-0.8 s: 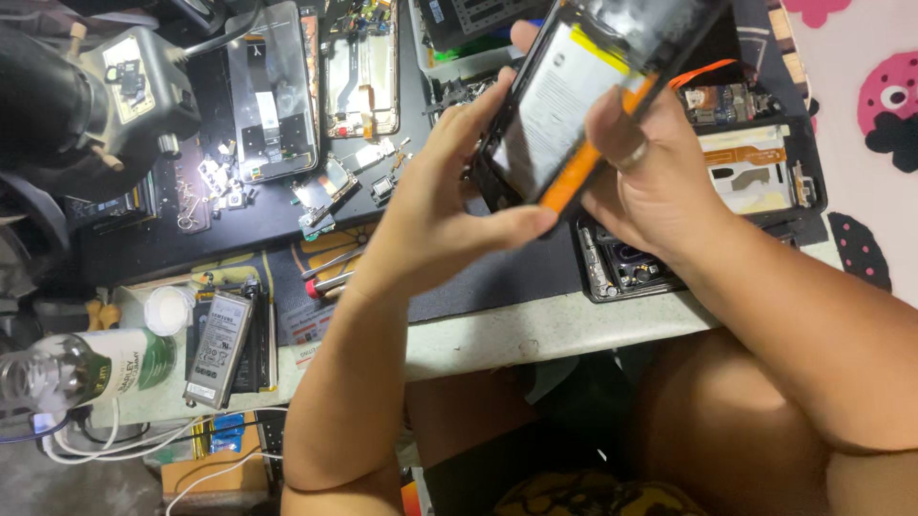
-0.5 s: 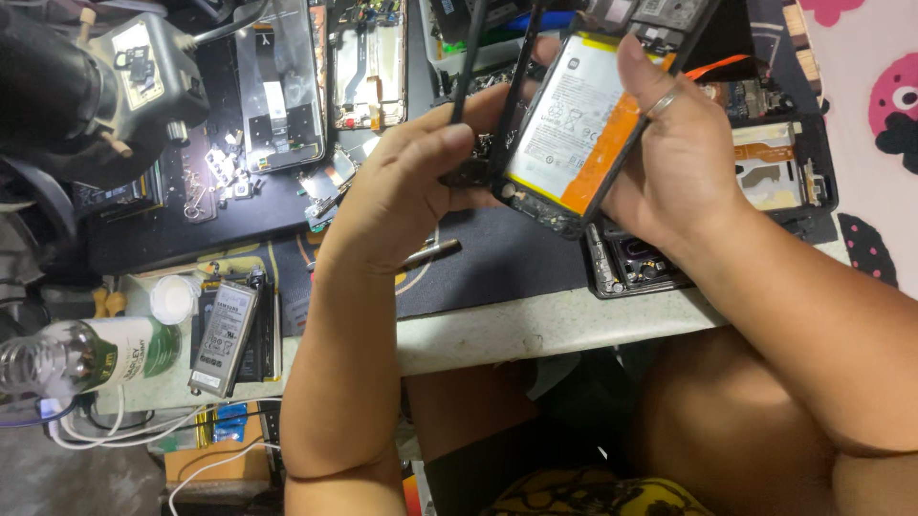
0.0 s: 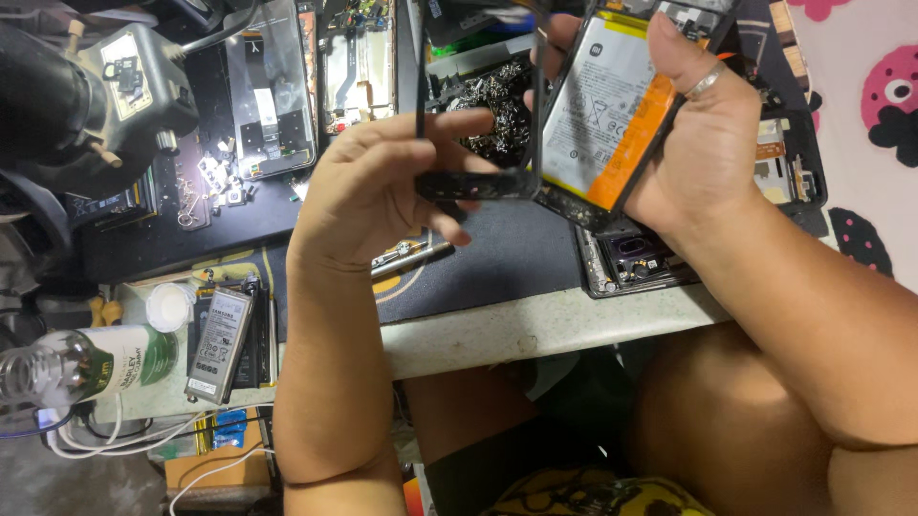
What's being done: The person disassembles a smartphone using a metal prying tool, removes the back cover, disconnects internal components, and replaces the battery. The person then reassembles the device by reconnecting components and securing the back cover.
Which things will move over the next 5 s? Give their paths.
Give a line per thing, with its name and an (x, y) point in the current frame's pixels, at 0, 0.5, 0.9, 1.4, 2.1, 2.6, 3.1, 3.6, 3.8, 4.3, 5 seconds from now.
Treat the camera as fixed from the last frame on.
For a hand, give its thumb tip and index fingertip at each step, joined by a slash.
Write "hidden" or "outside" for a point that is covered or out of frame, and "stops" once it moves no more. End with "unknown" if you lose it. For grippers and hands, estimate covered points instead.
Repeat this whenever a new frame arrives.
open smartphone with orange-tabbed battery: (631, 89) (609, 99) (568, 133) (558, 147) (609, 106) (606, 108) (588, 113) (600, 114) (597, 116) (612, 111) (601, 95)
black plastic phone back frame: (479, 69) (522, 85) (475, 138) (474, 160) (538, 119) (532, 125) (522, 132) (530, 130) (524, 131) (541, 125) (476, 100)
left hand: (416, 144)/(480, 121) (471, 188)/(504, 142) (438, 93)/(400, 43) (425, 101)/(406, 39) (382, 112)/(382, 107) (368, 159)/(367, 149) (359, 194)/(381, 189) (384, 178)/(396, 180) (399, 173)/(404, 177) (440, 140)/(423, 151) (508, 149)/(470, 167)
right hand: (670, 18)/(578, 17) (567, 101)/(558, 27) (529, 164)/(512, 97) (506, 185)/(487, 107) (590, 118)/(576, 46) (581, 123)/(567, 50) (574, 125)/(559, 52) (579, 125)/(565, 53) (576, 124)/(561, 53) (585, 127)/(570, 61) (749, 34)/(581, 29)

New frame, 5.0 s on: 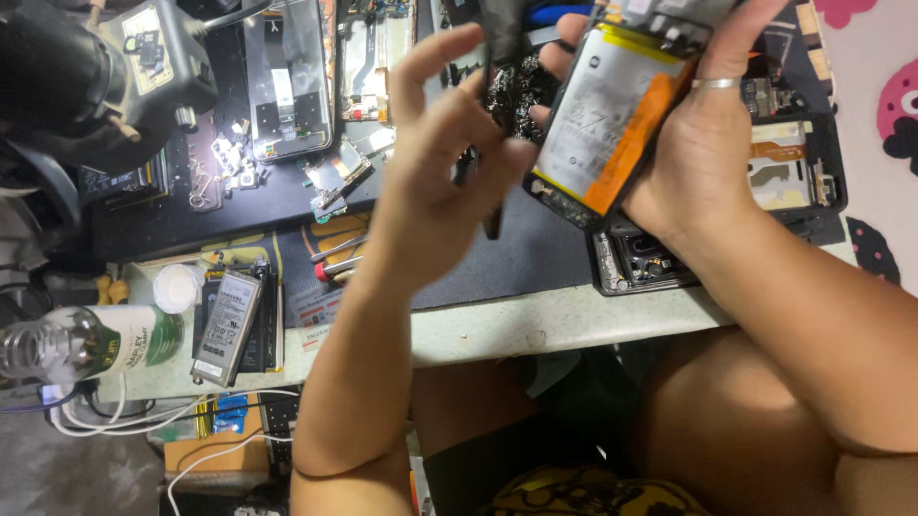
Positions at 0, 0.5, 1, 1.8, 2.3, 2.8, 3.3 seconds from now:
open smartphone with orange-tabbed battery: (624, 93) (625, 96) (613, 97) (565, 83) (587, 102) (611, 115) (595, 118)
black plastic phone back frame: (499, 93) (631, 82) (618, 86) (575, 83) (597, 105) (622, 122) (602, 122)
left hand: (528, 143)/(489, 160) (634, 185)/(568, 154) (606, 185)/(557, 141) (531, 137)/(510, 131) (545, 141)/(544, 151) (584, 161)/(594, 129) (470, 108)/(461, 98)
right hand: (777, 37)/(606, 27) (755, 49)/(599, 61) (755, 57)/(606, 48) (720, 48)/(660, 44) (725, 39)/(695, 78) (777, 8)/(756, 90) (668, 93)/(719, 97)

